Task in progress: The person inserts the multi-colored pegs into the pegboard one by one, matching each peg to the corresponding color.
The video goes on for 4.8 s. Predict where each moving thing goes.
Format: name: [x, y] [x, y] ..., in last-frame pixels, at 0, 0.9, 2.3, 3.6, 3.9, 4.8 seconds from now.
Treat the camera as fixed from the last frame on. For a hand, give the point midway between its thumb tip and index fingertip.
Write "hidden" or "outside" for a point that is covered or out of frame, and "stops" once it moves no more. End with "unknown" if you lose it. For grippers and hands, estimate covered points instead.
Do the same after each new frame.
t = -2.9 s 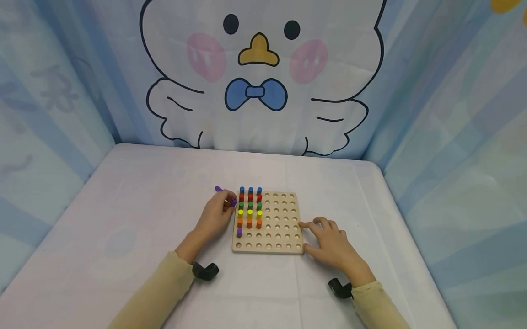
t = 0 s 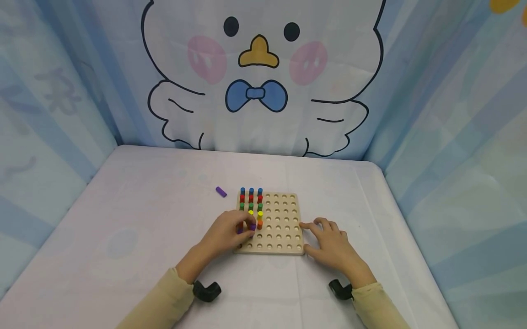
left hand: [258, 228] [254, 232] [232, 197] [224, 196] [225, 195] [234, 193]

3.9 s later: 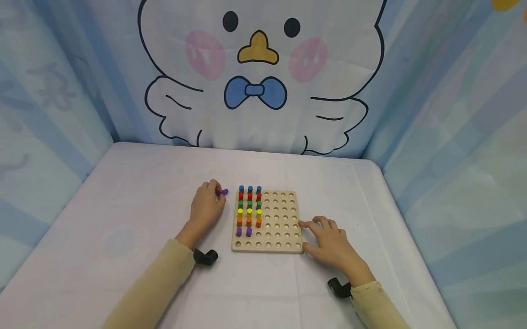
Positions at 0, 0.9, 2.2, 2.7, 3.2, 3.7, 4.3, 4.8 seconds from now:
purple peg: [224, 192] [226, 191] [257, 222] [258, 227] [260, 232] hidden hidden [263, 237]
left hand: [224, 193] [233, 191] [258, 214] [260, 220] [261, 226] [263, 229] stops

